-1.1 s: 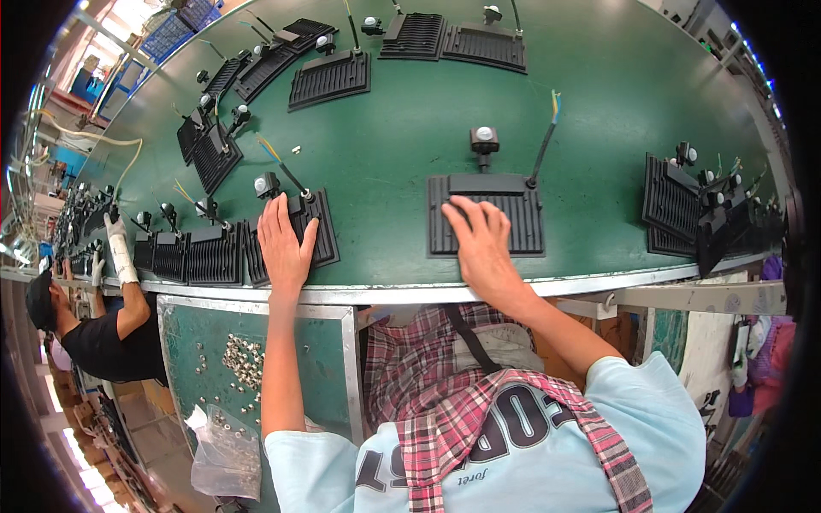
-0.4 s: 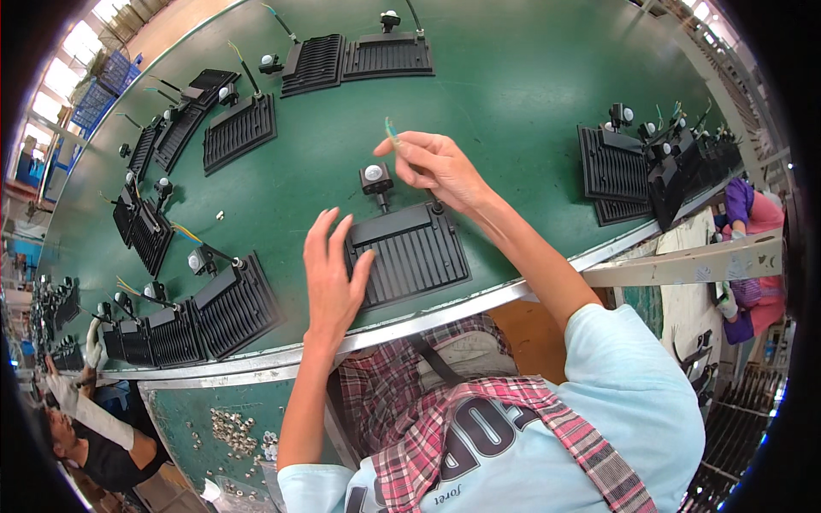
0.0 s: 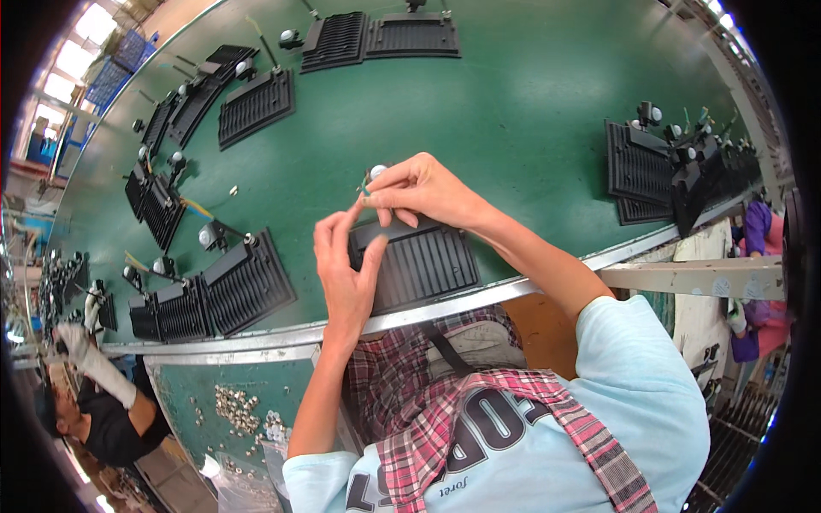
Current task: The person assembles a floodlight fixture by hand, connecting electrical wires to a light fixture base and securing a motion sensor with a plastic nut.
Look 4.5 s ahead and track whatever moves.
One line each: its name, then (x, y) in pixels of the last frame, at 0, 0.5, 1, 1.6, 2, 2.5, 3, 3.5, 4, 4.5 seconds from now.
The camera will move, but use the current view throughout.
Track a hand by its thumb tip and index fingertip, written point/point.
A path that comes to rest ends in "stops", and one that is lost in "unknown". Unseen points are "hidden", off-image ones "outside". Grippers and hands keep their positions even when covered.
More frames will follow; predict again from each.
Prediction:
black floodlight with motion sensor and cable: (417, 263) (402, 268) (386, 268) (383, 270) (396, 272) (407, 270) (407, 268) (399, 276) (380, 274) (386, 271)
small white sealing ring: hidden hidden hidden hidden (326, 254) (342, 247) (347, 236) hidden hidden hidden
left hand: (383, 240)/(360, 208) (344, 219)/(349, 214) (266, 352)/(263, 345) (251, 393)/(249, 390) (315, 261)/(324, 243) (331, 250)/(345, 239) (334, 241)/(340, 231) (358, 229)/(362, 219) (266, 402)/(260, 398) (251, 394)/(250, 388)
right hand: (374, 195)/(364, 202) (364, 215)/(362, 221) (368, 213)/(375, 221) (361, 223)/(360, 227) (364, 244)/(366, 251) (364, 243)/(365, 249) (358, 238)/(359, 234) (367, 224)/(350, 214) (366, 213)/(362, 217) (360, 234)/(362, 239)

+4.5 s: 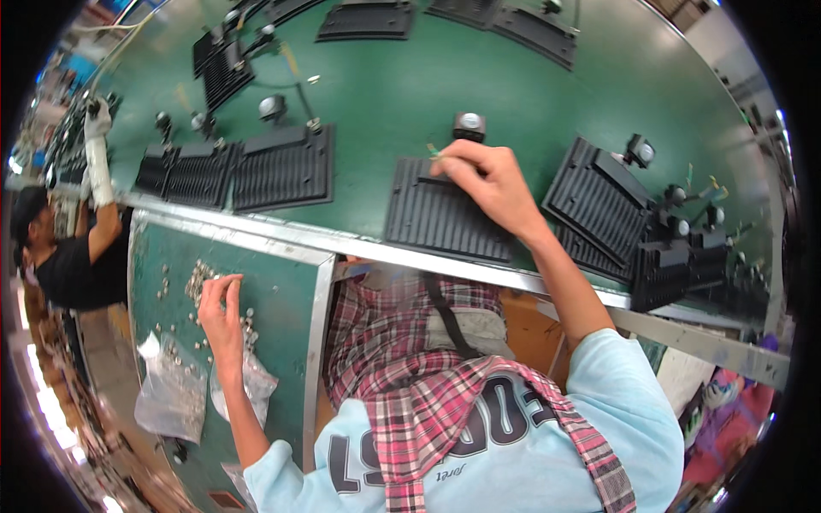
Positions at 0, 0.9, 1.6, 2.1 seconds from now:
black floodlight with motion sensor and cable: (449, 212) (462, 217) (464, 215) (471, 207)
silver cable gland nut: (239, 277) (421, 168) (433, 164) hidden
left hand: (232, 286)/(234, 279) (405, 161)/(416, 154) (422, 162)/(424, 153) (439, 155)/(431, 140)
right hand: (444, 164)/(439, 171) (438, 182)/(433, 190) (444, 166)/(435, 159) (516, 141)/(507, 132)

